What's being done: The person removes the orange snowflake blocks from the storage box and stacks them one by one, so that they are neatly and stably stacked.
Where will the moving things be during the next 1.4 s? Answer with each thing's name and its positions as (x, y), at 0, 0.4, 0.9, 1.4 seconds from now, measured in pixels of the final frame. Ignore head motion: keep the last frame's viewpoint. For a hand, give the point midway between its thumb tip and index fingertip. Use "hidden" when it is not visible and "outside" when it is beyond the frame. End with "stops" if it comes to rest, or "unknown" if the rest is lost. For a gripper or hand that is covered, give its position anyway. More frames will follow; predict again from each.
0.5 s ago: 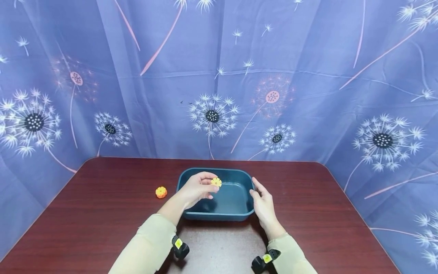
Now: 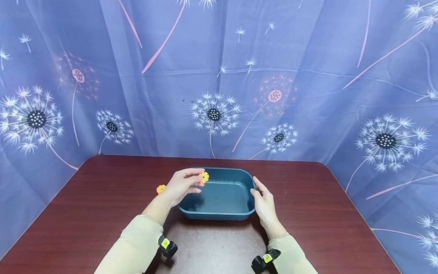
orange snowflake block: (204, 177) (190, 175) (171, 179) (159, 183)
left hand: (206, 174) (190, 174) (170, 177) (158, 180)

